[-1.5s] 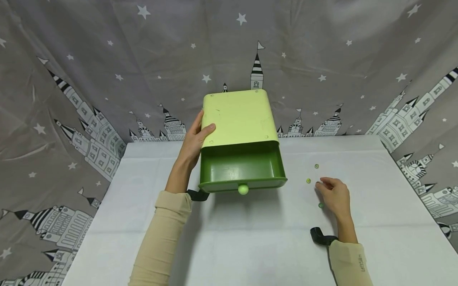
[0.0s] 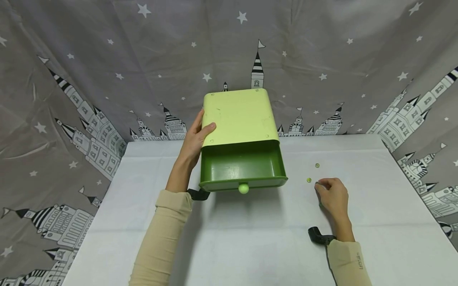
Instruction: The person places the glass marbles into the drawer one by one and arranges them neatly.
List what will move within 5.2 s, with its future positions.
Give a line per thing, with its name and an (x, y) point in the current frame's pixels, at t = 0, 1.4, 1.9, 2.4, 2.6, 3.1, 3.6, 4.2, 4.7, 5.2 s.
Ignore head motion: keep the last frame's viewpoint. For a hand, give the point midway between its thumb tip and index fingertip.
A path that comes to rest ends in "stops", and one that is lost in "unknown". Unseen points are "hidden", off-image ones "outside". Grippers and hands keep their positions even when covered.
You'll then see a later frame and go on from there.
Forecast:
clear dark glass marble: (316, 183) (313, 177) (304, 175) (300, 172) (301, 170) (300, 169) (296, 166) (282, 163) (272, 164) (266, 165)
right hand: (309, 184) (305, 178) (296, 177) (290, 173) (292, 172) (291, 170) (287, 168) (273, 165) (261, 166) (257, 166)

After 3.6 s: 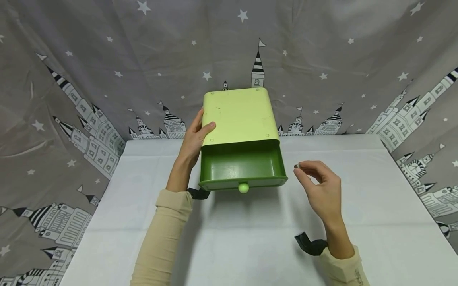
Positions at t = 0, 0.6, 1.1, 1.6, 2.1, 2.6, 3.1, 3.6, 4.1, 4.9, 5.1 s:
clear dark glass marble: (296, 166) (283, 163) (272, 164) (267, 165) hidden hidden hidden hidden hidden hidden hidden
right hand: (287, 168) (273, 164) (262, 165) (257, 166) (260, 167) (264, 170) (273, 172) (286, 173) (308, 174) (329, 189) (334, 192)

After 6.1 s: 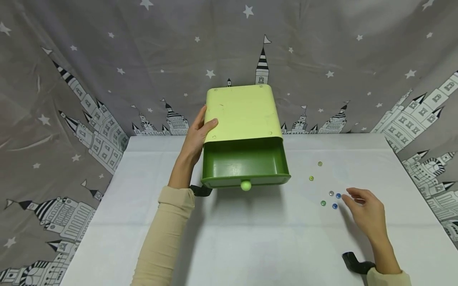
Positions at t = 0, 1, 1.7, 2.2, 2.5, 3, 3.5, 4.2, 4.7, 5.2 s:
light blue glass marble: (339, 195) (339, 195) (339, 195) (339, 194) (340, 193) (345, 188) (348, 184) (345, 182) (335, 180) (321, 176)
right hand: (336, 193) (331, 197) (331, 198) (331, 197) (332, 196) (335, 190) (337, 187) (334, 184) (324, 183) (309, 180)

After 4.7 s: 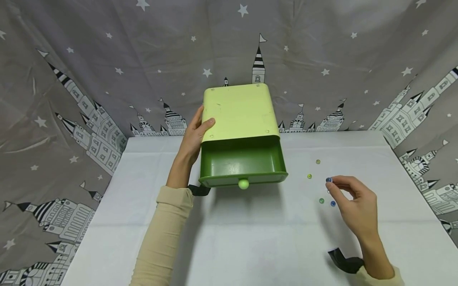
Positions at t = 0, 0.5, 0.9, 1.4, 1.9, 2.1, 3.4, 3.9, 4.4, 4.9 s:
light blue glass marble: (329, 180) (315, 177) (300, 172) (283, 169) (274, 167) (274, 165) hidden hidden hidden hidden
right hand: (320, 183) (305, 180) (291, 176) (274, 172) (265, 169) (265, 168) (266, 167) (268, 168) (276, 172) (291, 178)

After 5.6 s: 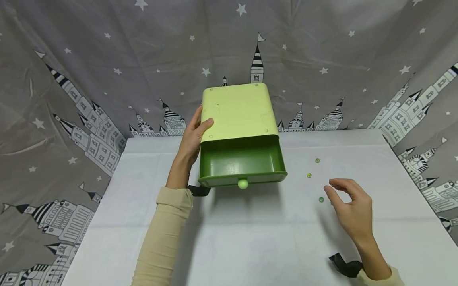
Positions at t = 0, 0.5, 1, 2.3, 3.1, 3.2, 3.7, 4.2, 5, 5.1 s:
right hand: (318, 185) (330, 190) (330, 193) (325, 201) (324, 204) (324, 204) (324, 204) (325, 204) (328, 199) (329, 198)

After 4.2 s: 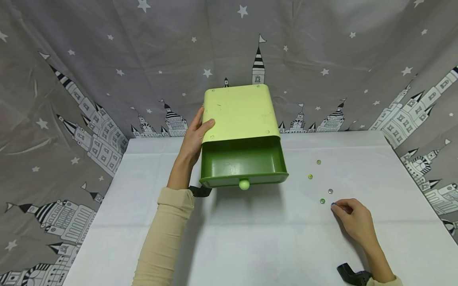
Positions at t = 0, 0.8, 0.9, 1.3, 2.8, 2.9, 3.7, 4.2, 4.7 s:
deep blue glass marble: (333, 204) (339, 199) (340, 198) (341, 196) (342, 191) (341, 191) (326, 174) (310, 167) (297, 166)
right hand: (326, 205) (330, 200) (331, 199) (332, 198) (333, 193) (331, 192) (317, 177) (301, 171) (288, 170)

